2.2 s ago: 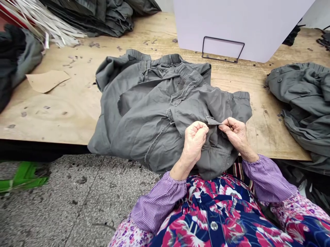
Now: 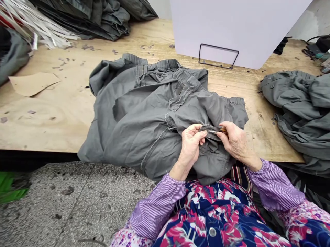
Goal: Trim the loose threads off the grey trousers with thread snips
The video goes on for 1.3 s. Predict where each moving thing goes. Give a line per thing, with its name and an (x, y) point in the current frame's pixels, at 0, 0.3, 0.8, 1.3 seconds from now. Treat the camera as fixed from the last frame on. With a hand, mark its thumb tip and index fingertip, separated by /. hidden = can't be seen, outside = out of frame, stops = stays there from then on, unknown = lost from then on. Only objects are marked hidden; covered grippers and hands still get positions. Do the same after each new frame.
metal thread snips: (222, 128) (213, 127) (222, 117) (212, 125)
right hand: (219, 133)/(218, 127) (210, 132)/(211, 127) (225, 120)/(223, 119) (213, 127)/(213, 127)

